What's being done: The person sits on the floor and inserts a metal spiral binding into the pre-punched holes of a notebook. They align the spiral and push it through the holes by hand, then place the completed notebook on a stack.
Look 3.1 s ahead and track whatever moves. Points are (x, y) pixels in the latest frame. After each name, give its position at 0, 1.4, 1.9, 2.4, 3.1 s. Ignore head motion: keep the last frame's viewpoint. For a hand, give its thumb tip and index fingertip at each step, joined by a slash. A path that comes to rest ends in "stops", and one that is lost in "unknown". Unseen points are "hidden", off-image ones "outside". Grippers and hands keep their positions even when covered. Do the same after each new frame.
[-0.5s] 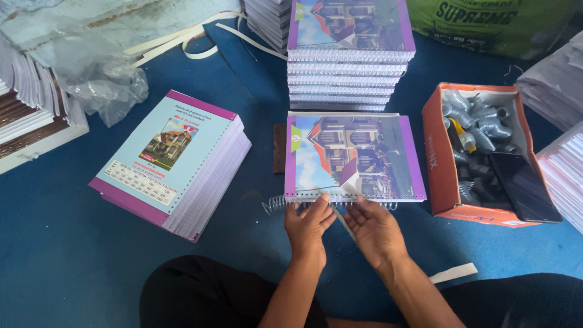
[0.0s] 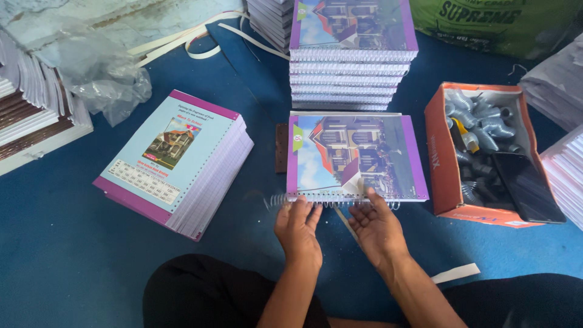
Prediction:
right hand: (372, 192)/(362, 197) (397, 189)/(381, 191) (394, 188)/(375, 197) (377, 190)/(363, 200) (354, 202)/(354, 195)

